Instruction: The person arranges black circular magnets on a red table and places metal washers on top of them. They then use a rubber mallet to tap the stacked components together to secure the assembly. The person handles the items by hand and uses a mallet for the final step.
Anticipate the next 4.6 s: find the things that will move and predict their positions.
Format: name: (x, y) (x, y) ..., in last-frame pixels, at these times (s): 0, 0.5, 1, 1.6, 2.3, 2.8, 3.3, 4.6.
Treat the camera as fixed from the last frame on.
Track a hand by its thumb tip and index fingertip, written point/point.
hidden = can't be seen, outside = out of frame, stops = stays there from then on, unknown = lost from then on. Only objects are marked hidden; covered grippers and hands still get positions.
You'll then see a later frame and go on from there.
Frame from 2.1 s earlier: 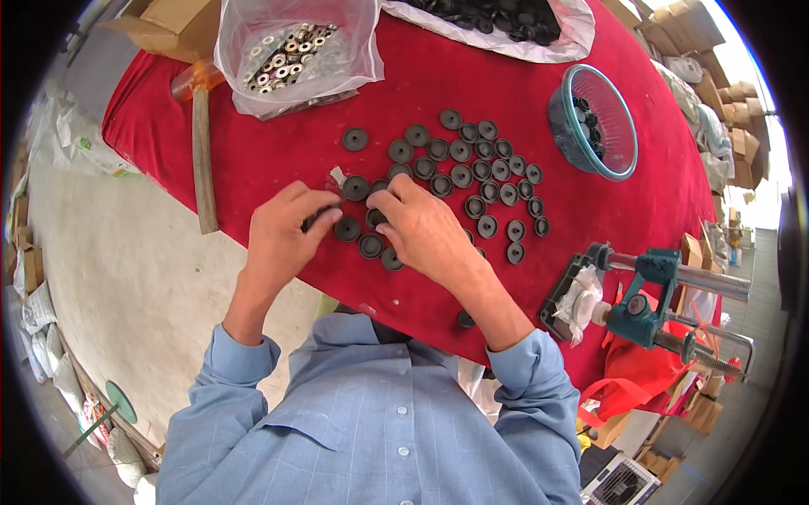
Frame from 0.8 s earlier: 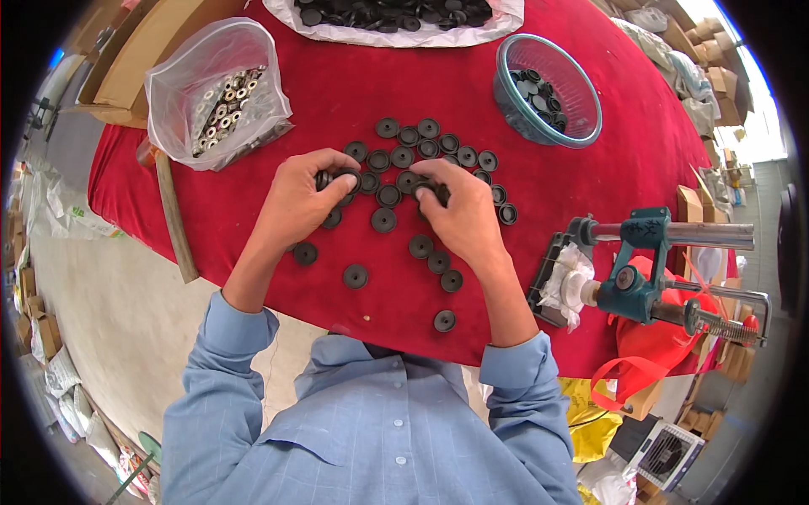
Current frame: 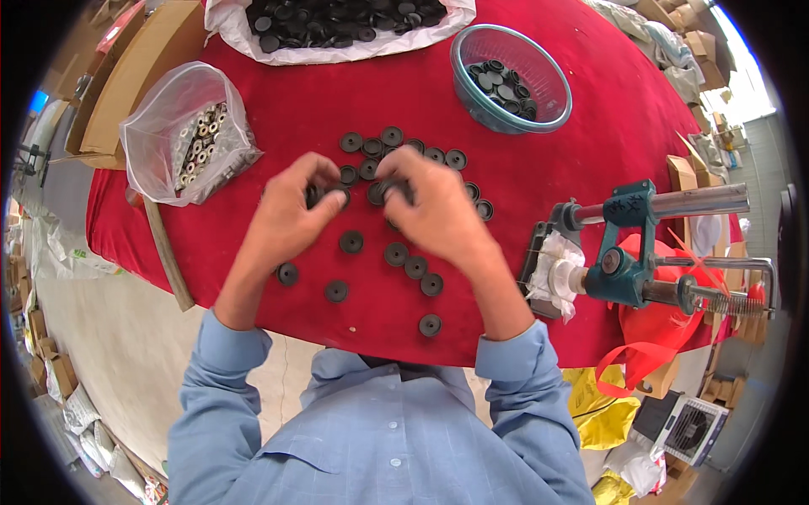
handful of black discs: (324, 194) (502, 55) hidden hidden hidden hidden hidden hidden
handful of black discs: hidden hidden hidden (358, 128) (381, 130) (383, 139) (331, 130) (299, 122)
handful of black discs: hidden hidden (469, 182) (459, 180) (463, 141) (444, 138) (516, 214) (398, 184)
left hand: (337, 195)/(338, 175) (515, 56)/(509, 46) (382, 98)/(380, 96) (371, 142)/(367, 127) (393, 140)/(384, 136) (393, 144)/(387, 136) (359, 137)/(352, 140) (310, 97)/(322, 97)
right hand: (398, 188)/(393, 169) (548, 75)/(553, 56) (460, 191)/(472, 175) (458, 190)/(459, 166) (432, 145)/(437, 133) (446, 134)/(443, 122) (495, 215)/(494, 191) (400, 193)/(405, 171)

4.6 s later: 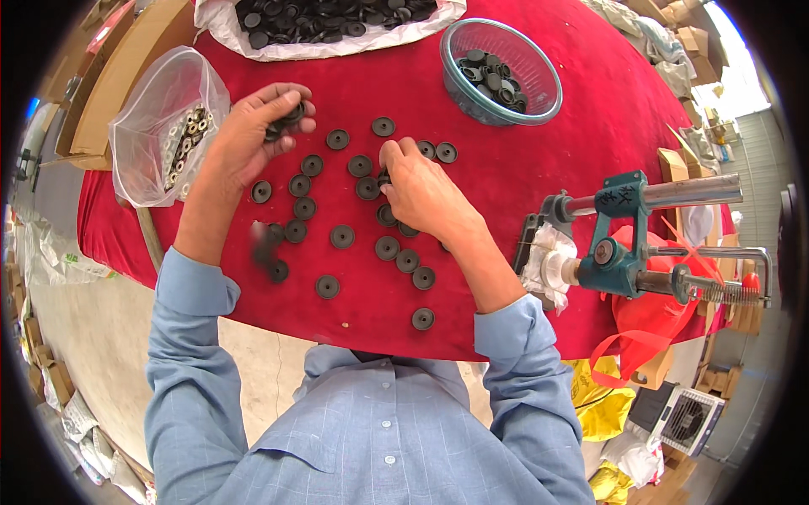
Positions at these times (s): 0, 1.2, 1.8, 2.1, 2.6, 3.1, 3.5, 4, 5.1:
handful of black discs: (284, 119) (319, 85) (307, 67) (456, 37) hidden hidden hidden hidden hidden
handful of black discs: (384, 178) (399, 212) (398, 205) (543, 59) hidden hidden hidden hidden hidden
black disc: (327, 287) (327, 287) (327, 287) (327, 287) (327, 287) (332, 266) (332, 266) (332, 266) hidden
group of black discs: hidden (357, 206) (357, 206) (357, 206) (357, 206) (355, 203) (364, 203) (371, 224) (384, 220)
left hand: (295, 93)/(307, 93) (331, 47)/(349, 58) (320, 30)/(332, 40) (477, 13)/(482, 25) (304, 270)/(260, 168) (345, 282)/(282, 198) (315, 219)/(268, 160) (366, 206)/(368, 146) (371, 267)/(337, 195)
right hand: (386, 187)/(391, 166) (397, 217)/(398, 190) (394, 210)/(395, 189) (528, 61)/(539, 45) (427, 310)/(484, 242) (384, 264)/(440, 196) (413, 173)/(445, 121) (408, 199)/(407, 148) (416, 288)/(447, 234)

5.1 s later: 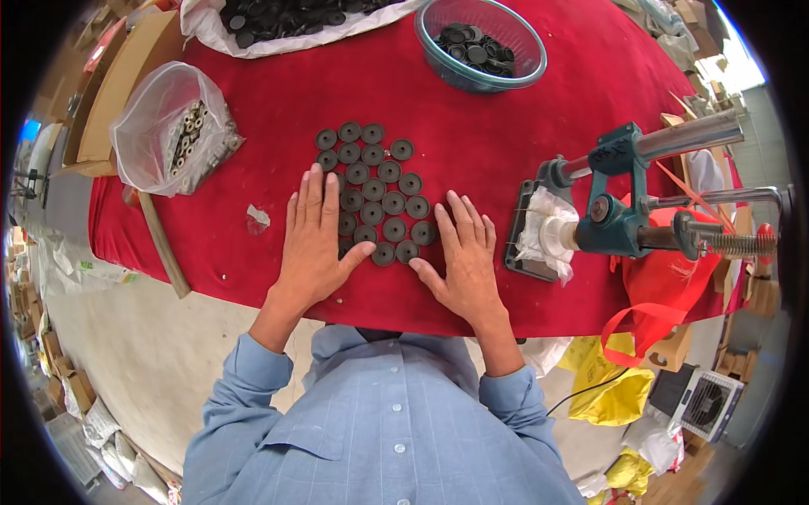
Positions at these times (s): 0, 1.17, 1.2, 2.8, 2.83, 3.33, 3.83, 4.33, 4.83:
clear plastic bag of metal washers: (173, 130) (185, 132) (176, 137) (201, 124) (199, 125) (175, 93) (154, 102) (155, 98) (147, 106)
left hand: (367, 244)/(327, 175) (208, 129)/(202, 109) (206, 128)/(203, 108) (190, 115)/(179, 102) (173, 115)/(159, 104) (106, 66)/(107, 66) (101, 69)/(100, 73) (97, 54)/(96, 62) (97, 75)/(94, 83)
right hand: (413, 263)/(440, 206) (446, 244)/(458, 213) (446, 243)/(457, 213) (459, 246)/(459, 225) stops

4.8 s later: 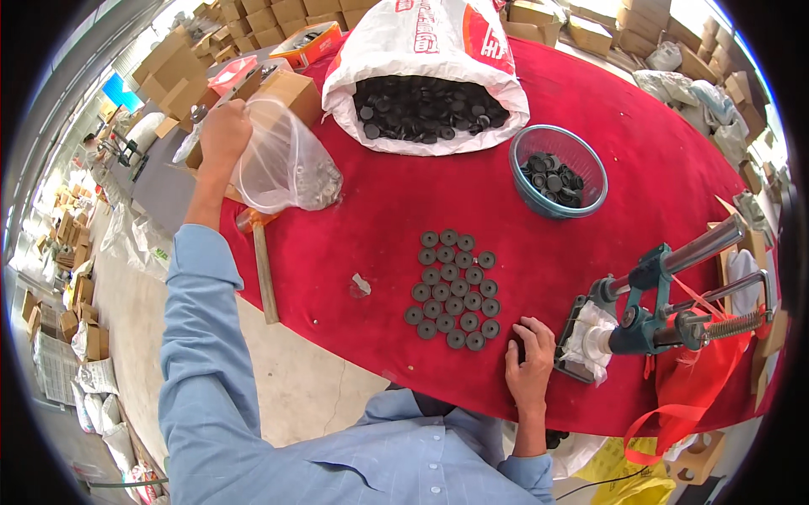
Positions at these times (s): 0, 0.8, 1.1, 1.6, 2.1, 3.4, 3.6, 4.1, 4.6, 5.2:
clear plastic bag of metal washers: (284, 158) (278, 168) (274, 173) (280, 174) (285, 182) (285, 189) stops
handful of metal washers: hidden hidden hidden hidden hidden (464, 264) (463, 258) (465, 262) (464, 270) (446, 270)
left hand: (244, 108)/(240, 113) (272, 165)/(272, 169) (293, 187)/(286, 183) (309, 172)/(298, 164) (320, 173)/(306, 168) (465, 237)/(466, 265) (460, 224)/(462, 259) (455, 232)/(461, 238) (455, 243)/(472, 233) (292, 186)/(292, 181)

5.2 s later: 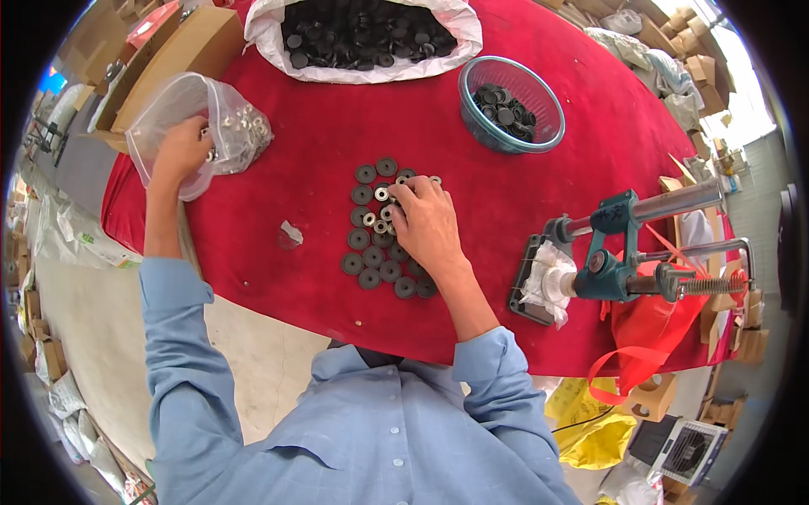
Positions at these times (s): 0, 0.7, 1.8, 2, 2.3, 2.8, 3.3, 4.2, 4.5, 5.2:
clear plastic bag of metal washers: (200, 131) (205, 146) (197, 151) stops
handful of metal washers: (386, 210) (403, 213) stops
metal washer: hidden hidden hidden hidden (424, 241) (415, 252) (434, 288) (426, 289) stops
metal washer: hidden hidden hidden hidden hidden (400, 265) (400, 265) (400, 265) (399, 265) (407, 288)
left hand: (209, 131)/(209, 126) (231, 144)/(229, 141) (370, 221)/(382, 209) (350, 224)/(362, 208) (336, 239)/(341, 222) (354, 266)/(354, 251) (343, 268)/(339, 254) (347, 274)/(349, 260) (345, 286)/(355, 267) (356, 263)/(360, 243)
right hand: (393, 210)/(392, 193) (454, 216)/(454, 206) (417, 264)/(429, 229) (435, 259)/(446, 229) (430, 263)/(432, 239) (419, 260)/(420, 244) (433, 298)/(435, 282) (430, 301)/(432, 277) (401, 277)/(404, 260) (408, 297)/(408, 286)

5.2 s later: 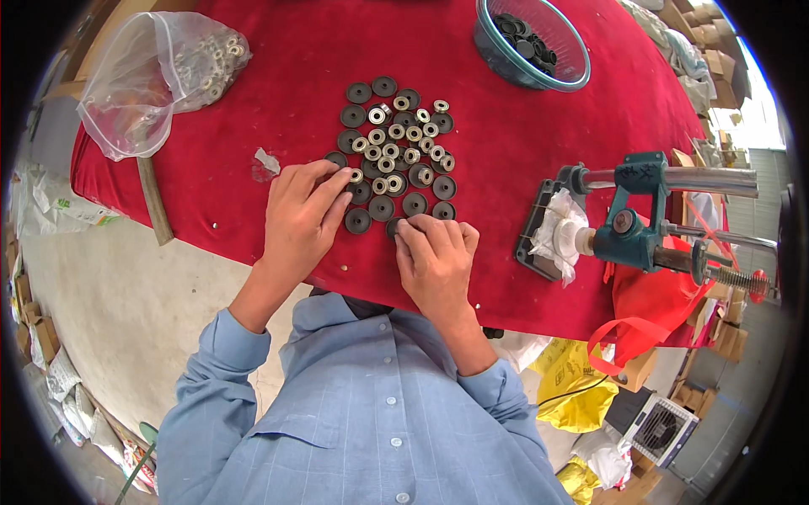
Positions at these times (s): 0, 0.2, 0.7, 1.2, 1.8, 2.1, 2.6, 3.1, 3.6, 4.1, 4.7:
metal washer: (355, 175) (354, 175) (356, 176) (351, 171) (359, 218) (358, 222) (360, 221) hidden hidden hidden hidden
left hand: (341, 197)/(346, 173) (347, 191)/(353, 171) (348, 189)/(353, 171) (344, 182)/(349, 166) (357, 244)/(361, 223) (356, 246)/(358, 226) (350, 245)/(359, 224) (363, 213)/(369, 195) (387, 203)/(396, 183) (386, 214)/(395, 187) (382, 205)/(391, 180)
right hand: (400, 238)/(401, 225) (397, 239)/(395, 225) (397, 257)/(395, 239) (401, 256)/(396, 235) (382, 206)/(374, 186) (380, 200)/(376, 185) (378, 219)/(378, 207) (387, 238)/(382, 211) (422, 186)/(429, 170) (419, 219)/(421, 204) (414, 232)/(414, 209)

